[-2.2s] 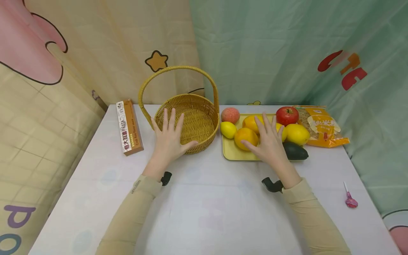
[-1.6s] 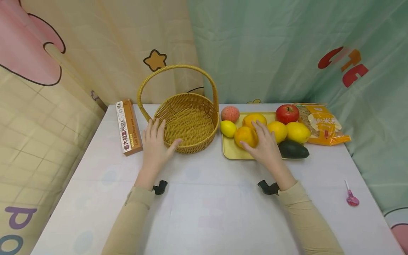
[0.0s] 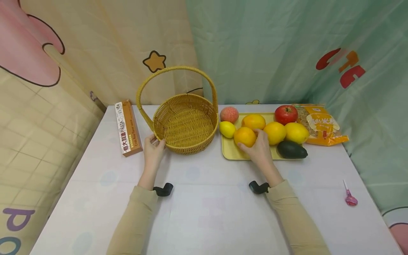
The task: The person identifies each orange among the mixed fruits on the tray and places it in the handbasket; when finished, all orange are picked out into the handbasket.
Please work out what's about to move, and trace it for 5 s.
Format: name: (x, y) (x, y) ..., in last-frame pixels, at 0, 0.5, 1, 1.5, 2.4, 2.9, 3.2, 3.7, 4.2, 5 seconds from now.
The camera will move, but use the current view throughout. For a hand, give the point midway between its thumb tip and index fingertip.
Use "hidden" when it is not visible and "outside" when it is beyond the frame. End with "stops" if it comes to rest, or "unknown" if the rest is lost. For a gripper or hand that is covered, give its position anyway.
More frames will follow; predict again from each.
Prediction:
deep yellow orange: (245, 138) (246, 138) (224, 128) (186, 132) (172, 141) stops
right hand: (247, 137) (247, 137) (226, 127) (185, 132) (170, 139) (183, 132) (208, 129) (250, 130) (274, 126) (272, 126)

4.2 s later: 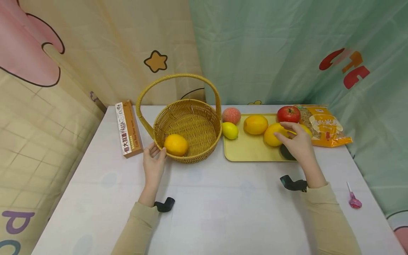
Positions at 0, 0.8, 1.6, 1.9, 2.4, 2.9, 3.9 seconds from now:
yellow orange: (275, 135) (275, 134) (274, 134) (273, 134) (262, 131) (233, 128) (191, 125)
right hand: (277, 127) (275, 127) (272, 132) (272, 132) (261, 129) (230, 125) (189, 122)

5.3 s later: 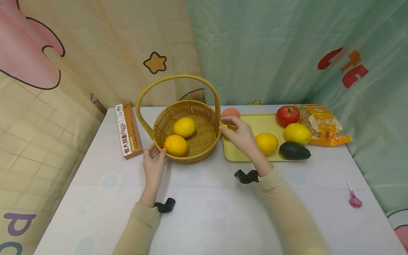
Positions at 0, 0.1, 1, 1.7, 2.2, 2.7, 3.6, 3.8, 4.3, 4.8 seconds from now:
golden orange: (266, 144) (266, 144) (266, 144) (264, 144) (263, 145) (262, 145) (233, 132) (218, 130) (198, 132) (196, 137)
right hand: (219, 124) (224, 125) (263, 130) (263, 137) (261, 143) (261, 145) (232, 131) (216, 129) (194, 131) (192, 136)

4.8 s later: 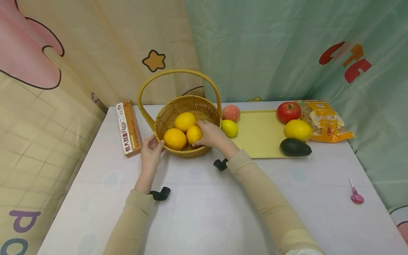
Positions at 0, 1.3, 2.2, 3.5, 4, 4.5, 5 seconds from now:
light yellow orange: (298, 130) (298, 130) (298, 130) (297, 130) (296, 129) (297, 127) (277, 117)
right hand: (192, 134) (220, 132) (280, 118) (301, 120) (297, 123) (298, 120) (279, 110)

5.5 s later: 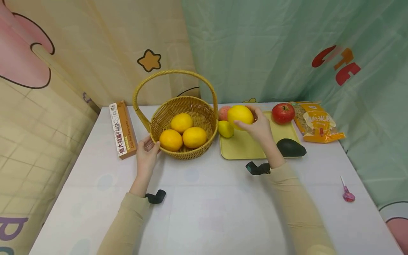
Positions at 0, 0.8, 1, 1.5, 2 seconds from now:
light yellow orange: (240, 117) (207, 120) (203, 119) (198, 116) (199, 119)
right hand: (240, 112) (206, 116) (201, 116) (196, 113) (197, 119)

